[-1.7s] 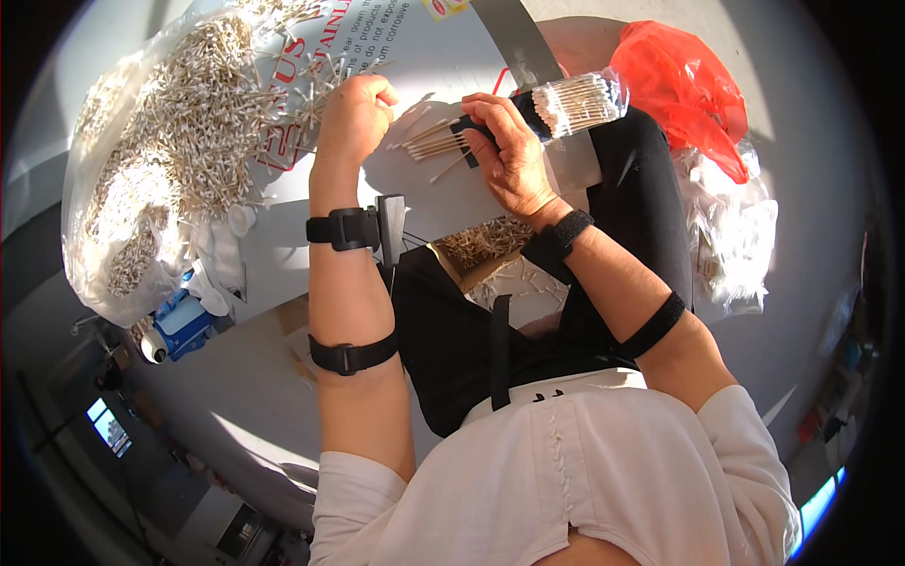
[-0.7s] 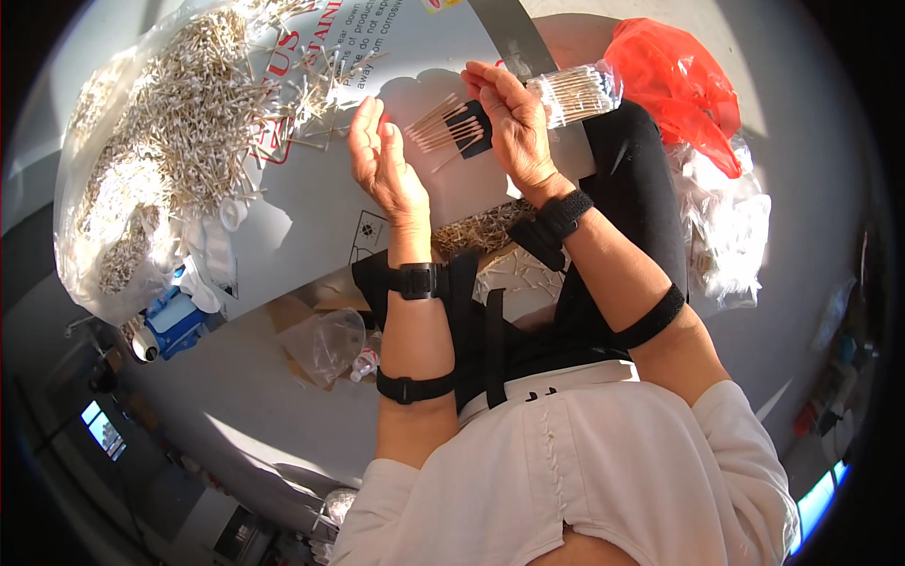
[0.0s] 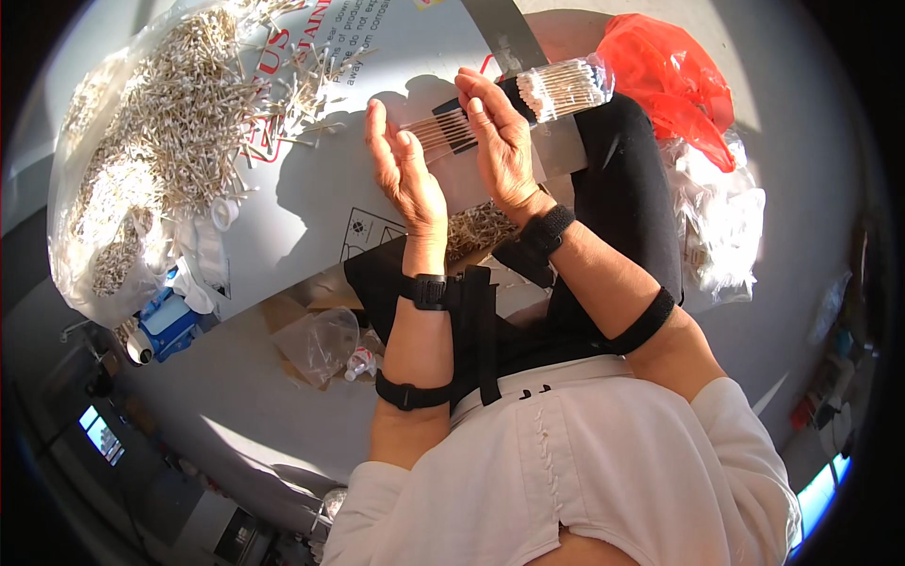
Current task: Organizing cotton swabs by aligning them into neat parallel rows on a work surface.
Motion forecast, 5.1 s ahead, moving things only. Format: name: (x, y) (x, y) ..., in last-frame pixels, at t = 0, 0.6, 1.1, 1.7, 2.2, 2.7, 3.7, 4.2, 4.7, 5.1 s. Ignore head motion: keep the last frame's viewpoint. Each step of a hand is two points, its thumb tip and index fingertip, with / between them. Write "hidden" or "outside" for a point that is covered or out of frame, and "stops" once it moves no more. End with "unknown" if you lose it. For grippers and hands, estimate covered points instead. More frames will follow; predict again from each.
left hand: (405, 130)/(378, 104) (317, 125)/(317, 121) (319, 109)/(330, 92) (390, 93)/(385, 89) (331, 139)/(332, 126) (323, 138)/(322, 138) (379, 109)/(378, 103) (380, 106)/(370, 82) (415, 111)/(393, 84) (397, 114)/(377, 88)
right hand: (469, 99)/(459, 78) (479, 103)/(474, 89) (474, 104)/(471, 88) (472, 105)/(471, 89) (476, 103)/(473, 89) (473, 103)/(472, 89) (473, 103)/(472, 89) (462, 92)/(453, 70) (465, 78)/(453, 55) (471, 79)/(457, 59)

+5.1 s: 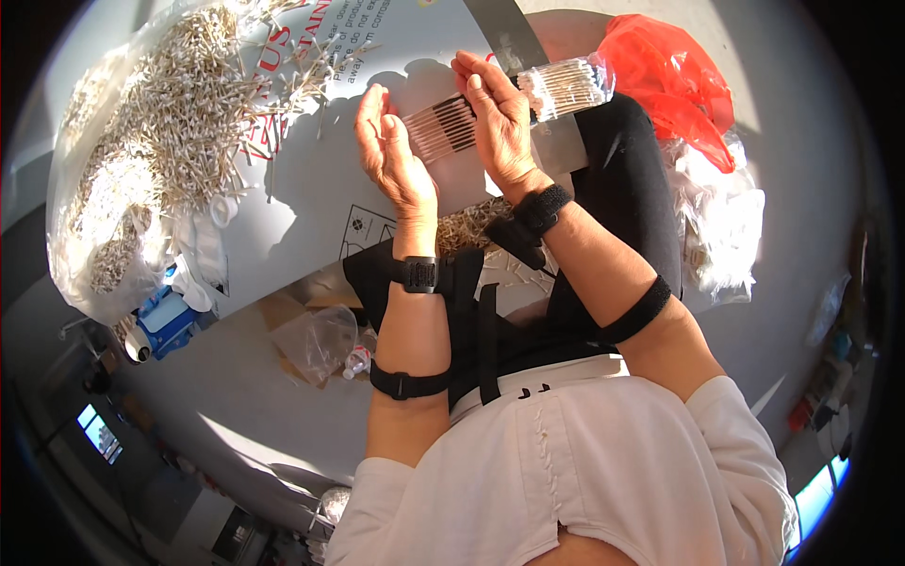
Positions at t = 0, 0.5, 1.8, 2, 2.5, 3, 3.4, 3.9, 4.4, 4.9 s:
left hand: (395, 110)/(376, 84) (447, 145)/(417, 91) (326, 96)/(316, 97) (326, 95)/(322, 95) (387, 104)/(387, 99) (385, 96)/(367, 75) (357, 114)/(357, 87) (475, 138)/(413, 83) (491, 158)/(431, 100) unknown
right hand: (470, 76)/(457, 56) (486, 81)/(467, 61) (478, 91)/(477, 76) (473, 91)/(475, 77) (475, 89)/(472, 76) (462, 77)/(450, 55) (473, 75)/(461, 53) (494, 88)/(483, 71) (485, 123)/(486, 120) (487, 126)/(486, 121)

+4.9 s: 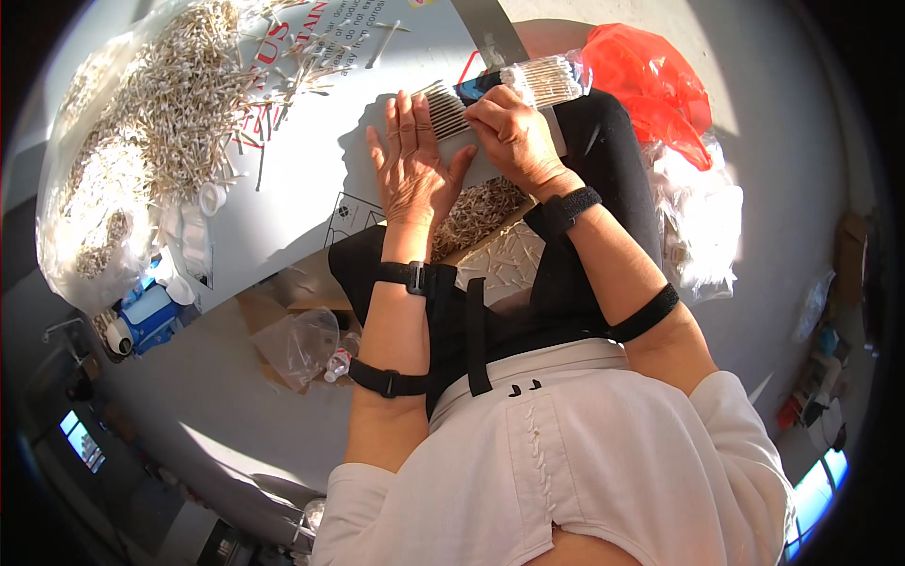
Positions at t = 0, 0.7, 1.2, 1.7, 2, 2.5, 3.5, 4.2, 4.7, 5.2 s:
row of cotton swabs: (438, 113) (440, 113) (439, 116) (439, 115) (440, 114) (440, 114) (441, 119) (442, 115) (443, 111) (488, 97)
clear plastic pack of cotton swabs: (547, 79) (547, 79) (547, 79) (547, 79) (547, 79) (547, 79) (547, 79) (547, 79) (533, 82) (522, 88)
flat dark strip: (474, 92) (474, 92) (474, 92) (474, 92) (474, 92) (474, 92) hidden hidden (485, 96) (429, 109)
right hand: (471, 121)/(470, 116) (473, 125)/(465, 114) (471, 120)/(462, 106) (473, 120)/(460, 104) (470, 117)/(461, 105) (466, 113)/(459, 96) (431, 69)/(436, 69) (469, 134)/(440, 100) (530, 85)/(523, 46) (522, 87)/(513, 55)

